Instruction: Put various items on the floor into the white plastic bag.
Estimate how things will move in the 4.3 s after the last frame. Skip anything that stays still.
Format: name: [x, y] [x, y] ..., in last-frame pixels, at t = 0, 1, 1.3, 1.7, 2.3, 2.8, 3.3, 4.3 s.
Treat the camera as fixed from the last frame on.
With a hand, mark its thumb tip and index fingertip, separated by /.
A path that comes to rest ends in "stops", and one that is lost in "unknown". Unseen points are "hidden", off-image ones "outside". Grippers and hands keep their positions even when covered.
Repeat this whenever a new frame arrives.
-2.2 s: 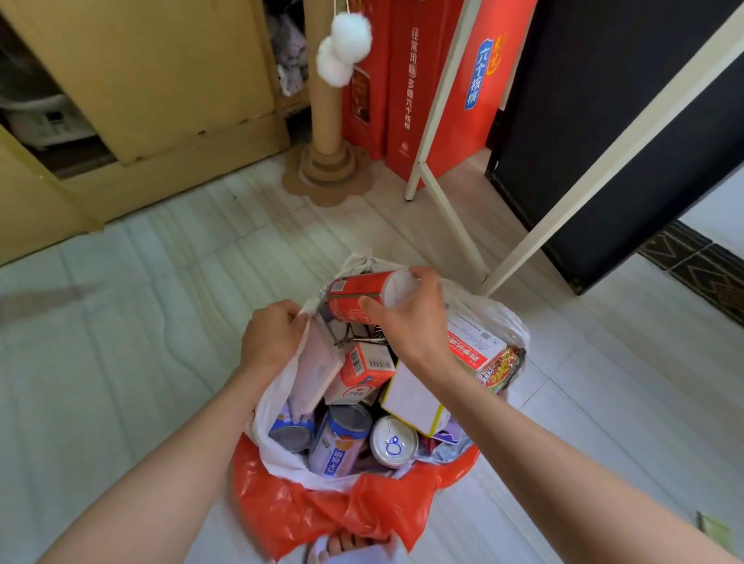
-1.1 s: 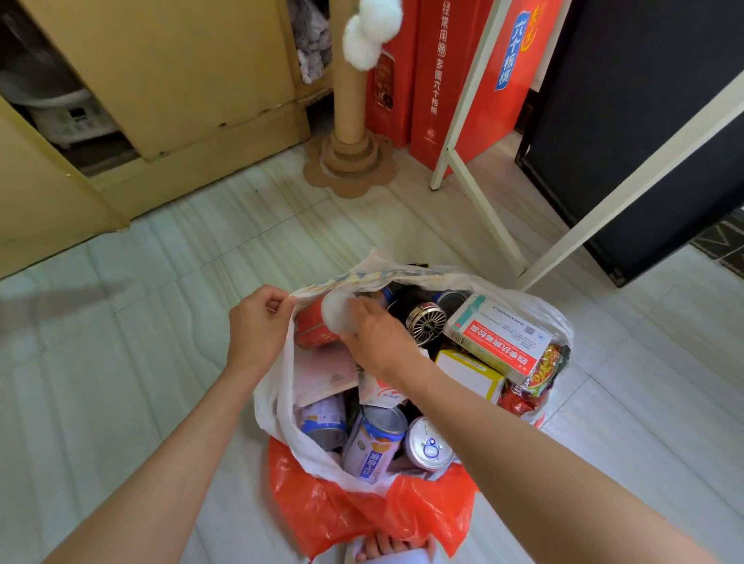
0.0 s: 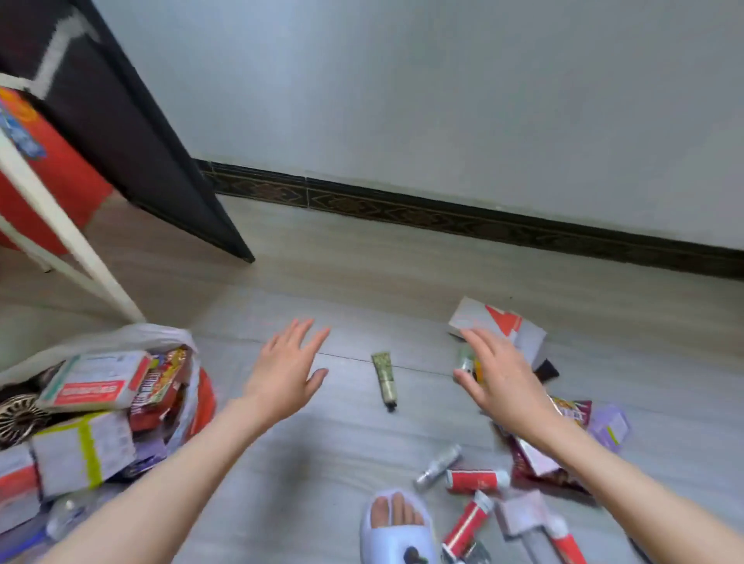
green-gold cream tube: [385, 379] [383, 382] [377, 354] [189, 270] outside outside stops
white and pink folding tool: hidden [517, 412] [485, 394] [279, 310] [69, 393] [81, 378] stops
red tube with white cap: [565, 542] [565, 542] [565, 542] [565, 542] [565, 542] [565, 542] [565, 542] [582, 554]
left hand: [328, 365]/[326, 323] [378, 394]/[370, 377] [369, 367]/[366, 349] [158, 285]/[156, 261] outside outside [214, 429]/[212, 324] [451, 547]/[463, 507]
right hand: [456, 373]/[464, 339] [527, 423]/[539, 410] [495, 408]/[503, 385] [282, 313]/[288, 304] [45, 394]/[68, 384] [58, 415]/[62, 374] [322, 425]/[322, 334] [579, 548]/[587, 522]

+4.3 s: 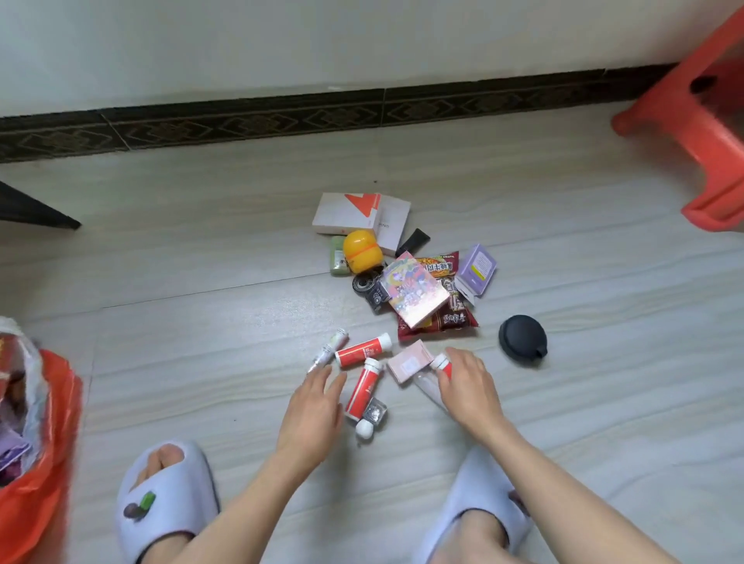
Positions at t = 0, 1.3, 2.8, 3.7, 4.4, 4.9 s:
red tube with white cap: [363, 350] outside outside hidden hidden hidden
red tube with white cap: [446, 371] [36, 351] outside hidden hidden hidden
slim white tube: [328, 351] [328, 351] [328, 351] [328, 351] [331, 348] [240, 264]
translucent plastic tube: [429, 387] [429, 387] [429, 387] [429, 387] [416, 380] [299, 297]
left hand: [332, 410]/[340, 376] outside outside [270, 343]/[278, 291] [315, 362]/[313, 358] [227, 282]/[226, 273]
right hand: [441, 368]/[449, 346] [31, 339]/[47, 350] outside [380, 325]/[395, 291] [423, 391]/[429, 384] [309, 308]/[320, 301]

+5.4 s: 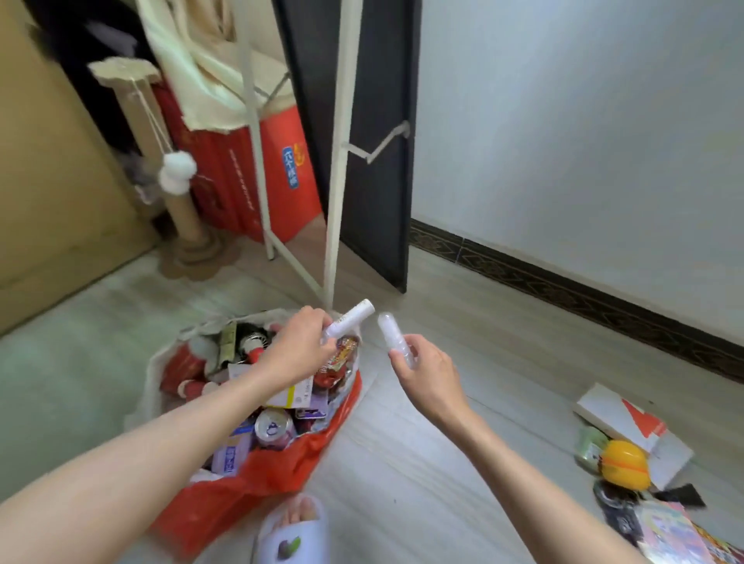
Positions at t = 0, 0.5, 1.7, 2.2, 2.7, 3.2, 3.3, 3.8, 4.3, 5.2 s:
slim white tube: [349, 320] [231, 361] [239, 369] stops
translucent plastic tube: [395, 338] [272, 350] [281, 354] stops
round yellow container: [624, 464] [624, 464] [624, 464] [624, 464] [628, 464] [617, 466] [619, 458] [519, 315] [241, 356] [162, 401]
pink cartoon notebook: [672, 534] [672, 534] [672, 534] [672, 534] [677, 540] [700, 539] [714, 530] [622, 363] [331, 349] [197, 368]
left hand: [329, 333]/[330, 327] [226, 374]/[218, 368] [402, 353]/[397, 310] [638, 468]/[642, 425] [621, 488]/[626, 435] [610, 483]/[624, 440] [606, 482]/[626, 438] [512, 338]/[526, 281] [256, 373]/[232, 336] [157, 390]/[142, 390]
right hand: [394, 343]/[395, 341] [276, 351]/[280, 344] [465, 380]/[474, 331] outside [683, 555]/[708, 546] [708, 540]/[707, 543] [725, 531]/[723, 530] [642, 344]/[630, 335] [341, 336]/[338, 341] [220, 358]/[220, 352]

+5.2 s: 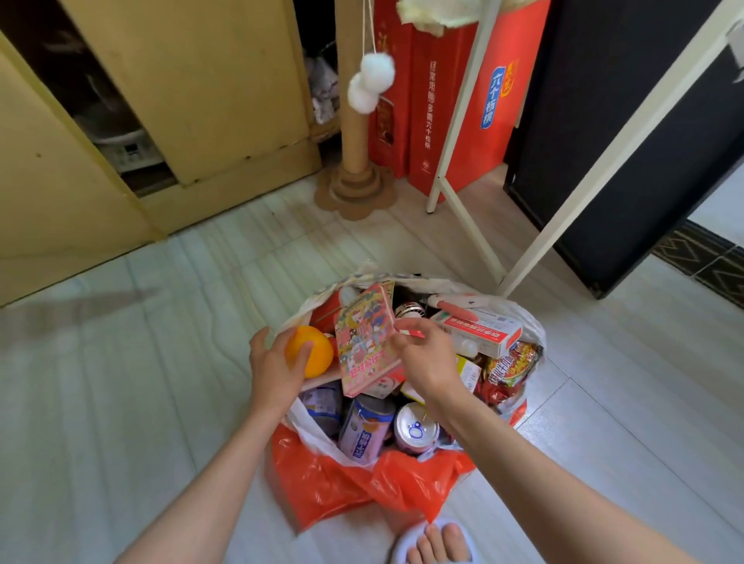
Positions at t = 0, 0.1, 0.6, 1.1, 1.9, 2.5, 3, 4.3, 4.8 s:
white plastic bag: [401, 370] [405, 368] [403, 366] [407, 365] [397, 346] stops
red tube with white cap: outside outside outside outside outside outside outside hidden [338, 365]
pink cartoon notebook: [367, 338] [356, 346] [351, 343] [342, 351] stops
small pale pink box: outside outside outside outside outside outside outside hidden [664, 365]
left hand: [308, 338]/[293, 331] [291, 335]/[280, 330] [271, 329]/[272, 333] [288, 367]/[268, 367] [397, 410]/[379, 366] outside outside unknown
right hand: [391, 331]/[389, 322] [371, 337]/[373, 326] [369, 361]/[364, 342] [358, 380]/[356, 352] [452, 433]/[458, 377] outside outside unknown

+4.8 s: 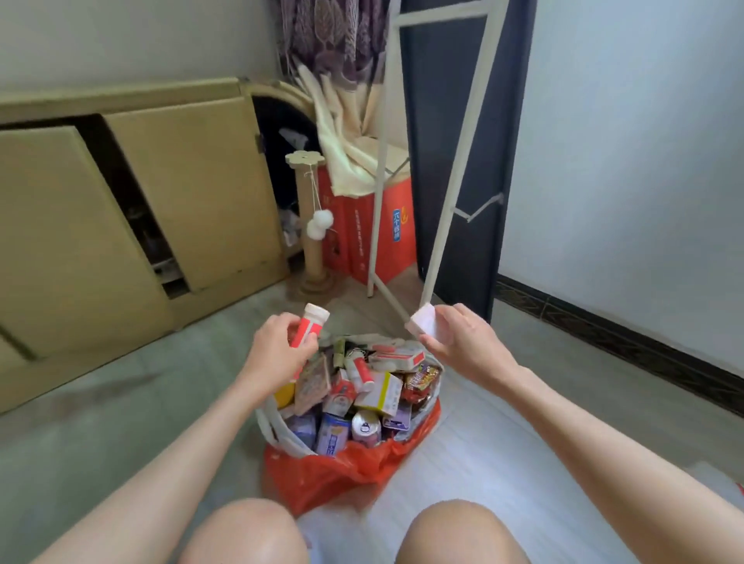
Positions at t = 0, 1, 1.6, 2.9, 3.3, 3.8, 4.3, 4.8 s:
white plastic bag: [349, 395] [349, 395] [367, 410] [356, 403] [358, 394] [349, 388] [352, 402] [351, 381]
red tube with white cap: [308, 328] [330, 366] [299, 379] stops
small pale pink box: [424, 322] [362, 351] [369, 359] stops
left hand: [312, 337]/[306, 327] [328, 368]/[329, 358] [259, 390]/[265, 394] [314, 392]/[297, 383] [295, 408]/[291, 410] [258, 402]/[248, 397] [282, 409]/[294, 418] [264, 361]/[277, 360]
right hand: [419, 330]/[434, 318] [345, 371]/[339, 361] [305, 386]/[302, 368] [435, 355]/[437, 367] [427, 345]/[428, 361] [405, 347]/[411, 369] [394, 357]/[390, 372] [407, 286]/[414, 304]

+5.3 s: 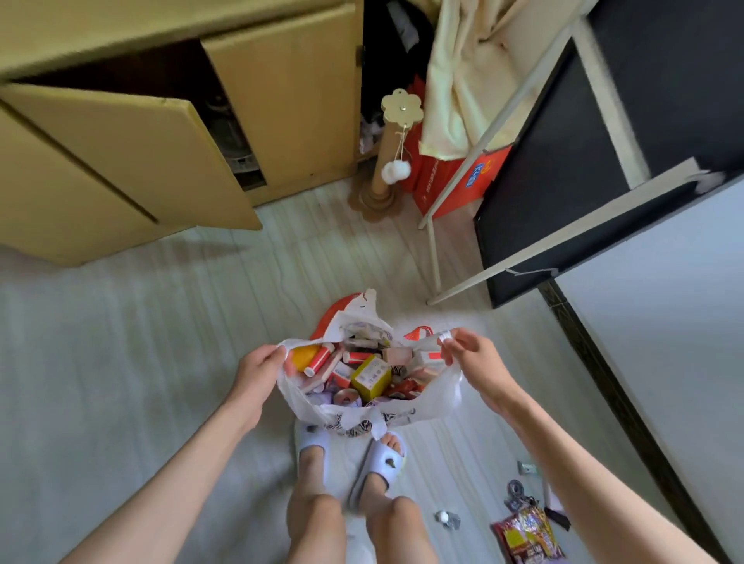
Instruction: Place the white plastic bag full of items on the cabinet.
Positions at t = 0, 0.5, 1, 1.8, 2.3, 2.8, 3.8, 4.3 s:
white plastic bag: [370, 374] [199, 479] outside hidden outside outside outside outside
left hand: [286, 349]/[293, 365] outside/[11, 507] outside unknown
right hand: [448, 337]/[447, 354] [283, 344]/[279, 378] outside unknown

